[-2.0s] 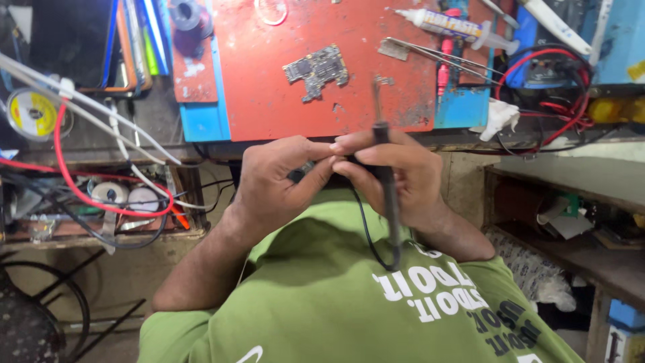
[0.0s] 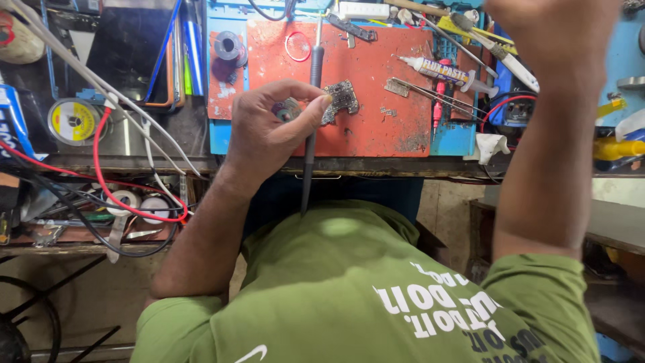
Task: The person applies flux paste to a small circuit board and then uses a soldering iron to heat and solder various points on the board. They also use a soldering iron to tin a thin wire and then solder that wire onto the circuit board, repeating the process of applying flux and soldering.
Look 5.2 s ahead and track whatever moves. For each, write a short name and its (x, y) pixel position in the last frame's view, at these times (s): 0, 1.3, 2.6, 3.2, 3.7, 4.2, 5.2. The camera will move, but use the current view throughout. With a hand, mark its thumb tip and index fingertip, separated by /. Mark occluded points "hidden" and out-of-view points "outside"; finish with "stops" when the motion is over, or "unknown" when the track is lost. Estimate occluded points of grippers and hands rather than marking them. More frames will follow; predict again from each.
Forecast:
soldering iron: (312, 116) (317, 115) (323, 115) (342, 130) (439, 156) (416, 168) (366, 122)
spool of copper solder wick: (286, 109) (291, 108) (298, 114) (309, 145) (325, 160) (315, 156) (292, 148)
blue-handled cutters: hidden (367, 114) (433, 81) (476, 67) stops
left hand: (325, 102)/(325, 101) (325, 109)/(324, 105) (329, 116)/(328, 111) (341, 148)/(345, 139) (356, 155)/(362, 150) (365, 170)/(366, 157) (324, 127)/(314, 128)
right hand: outside (366, 127)/(365, 92) (414, 76)/(428, 80) (414, 119)/(415, 115) (398, 149)/(419, 132) (378, 164)/(409, 148) (345, 121)/(349, 91)

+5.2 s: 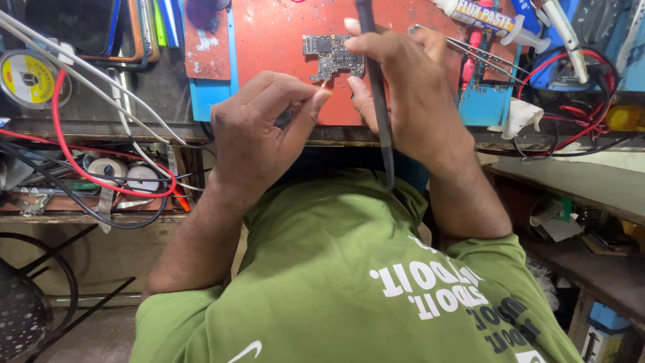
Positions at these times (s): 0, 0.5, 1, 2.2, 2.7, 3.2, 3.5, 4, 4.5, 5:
soldering iron: (377, 86) (427, 129) (412, 103) (342, 67) (397, 135) (406, 136) (401, 141) (372, 81) (482, 126) (450, 128)
spool of copper solder wick: (285, 119) (311, 156) hidden (261, 116) (298, 144) hidden hidden hidden hidden hidden
left hand: (324, 92)/(311, 94) (353, 138)/(344, 131) (335, 114)/(323, 113) (299, 87)/(284, 92) (341, 130)/(326, 129) (346, 133)/(356, 120) (336, 139)/(344, 131) (324, 99)/(326, 91) (325, 89)/(331, 76) (326, 87)/(332, 74)
right hand: (350, 82)/(357, 44) (372, 126)/(414, 96) (364, 95)/(391, 59) (315, 86)/(329, 27) (364, 116)/(402, 100) (374, 112)/(411, 98) (370, 121)/(404, 106) (347, 96)/(367, 53) (459, 121)/(460, 76) (396, 100)/(408, 89)

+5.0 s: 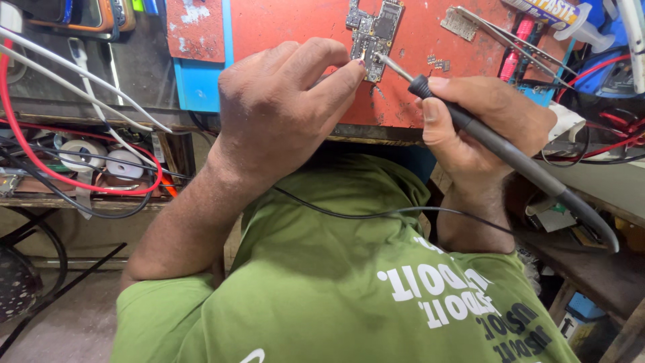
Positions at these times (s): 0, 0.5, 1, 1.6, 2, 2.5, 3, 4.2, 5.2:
soldering iron: (489, 139) (477, 138) (471, 142) (472, 145) (479, 143) (469, 149) (472, 147) (479, 140) (472, 142)
left hand: (347, 80)/(357, 66) (349, 82)/(356, 65) (359, 80)/(354, 72) (361, 91)/(362, 83) (358, 89)/(360, 85) (361, 85)/(354, 86) (366, 90)/(360, 88) (369, 85)/(358, 86) (364, 81)/(351, 84)
right hand: (428, 98)/(444, 87) (408, 92)/(422, 82) (407, 89)/(425, 83) (408, 102)/(427, 85) (418, 94)/(433, 87) (408, 102)/(426, 88) (410, 99)/(426, 86) (415, 93)/(432, 83) (409, 94)/(425, 84)

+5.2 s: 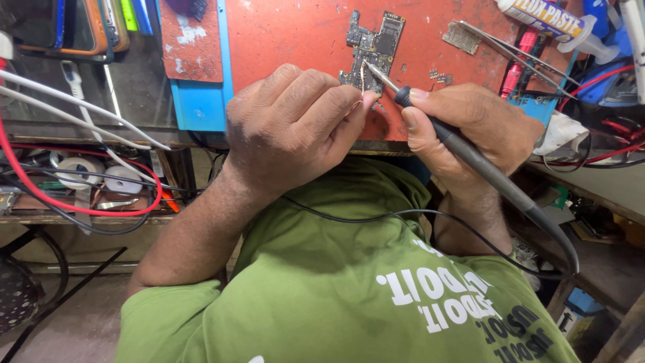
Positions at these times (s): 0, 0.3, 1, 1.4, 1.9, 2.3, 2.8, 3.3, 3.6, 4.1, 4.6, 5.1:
left hand: (362, 94)/(349, 98) (362, 96)/(348, 101) (363, 100)/(346, 106) (364, 102)/(345, 108) (362, 103)/(349, 109) (360, 102)/(346, 110) (360, 102)/(342, 114) (365, 109)/(345, 114) (365, 110)/(341, 116) (366, 110)/(347, 109) (366, 109)/(347, 105) (367, 112)/(341, 116)

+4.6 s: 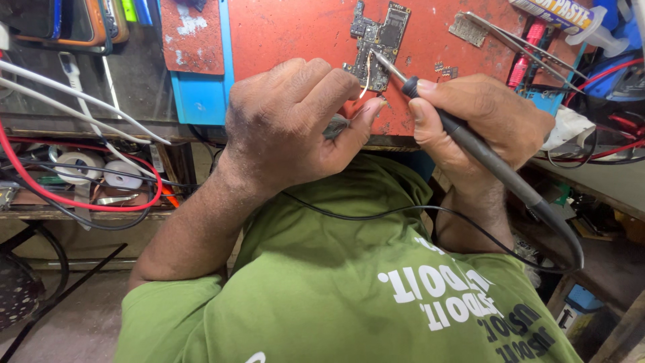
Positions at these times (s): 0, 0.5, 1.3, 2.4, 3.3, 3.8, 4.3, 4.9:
soldering iron: (477, 149) (477, 150) (478, 156) (474, 157) (472, 160) stops
spool of copper solder wick: (336, 126) (335, 129) (336, 132) (336, 136) stops
left hand: (367, 103)/(347, 99) (367, 107)/(342, 110) (365, 107)/(338, 118) (364, 111)/(338, 119) (360, 114)/(339, 118) (356, 115)/(334, 123) stops
right hand: (412, 100)/(430, 90) (412, 102)/(429, 93) (408, 109)/(426, 97) (405, 112)/(421, 99) (402, 114)/(419, 100) stops

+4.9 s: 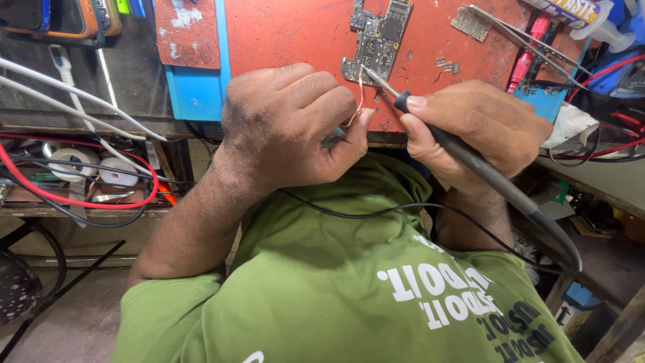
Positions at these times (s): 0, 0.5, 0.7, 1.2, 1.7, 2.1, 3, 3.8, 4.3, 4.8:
soldering iron: (472, 160) (476, 156) (478, 162) (478, 167) (476, 165) (467, 164) (465, 161) (464, 161) (498, 168) (486, 163)
left hand: (356, 112)/(335, 118) (358, 109)/(337, 116) (360, 109)/(336, 117) (359, 120)/(330, 127) (356, 116)/(329, 125) (351, 116)/(330, 123) (345, 115)/(324, 122) (349, 113)/(324, 123) (358, 121)/(330, 130) (363, 112)/(339, 122)
right hand: (402, 115)/(420, 99) (407, 110)/(425, 96) (407, 113)/(425, 99) (407, 123)/(424, 107) (403, 121)/(420, 108) (397, 123)/(414, 108) (394, 122)/(410, 106) (395, 122)/(410, 107) (433, 126)/(453, 105) (422, 116)/(437, 99)

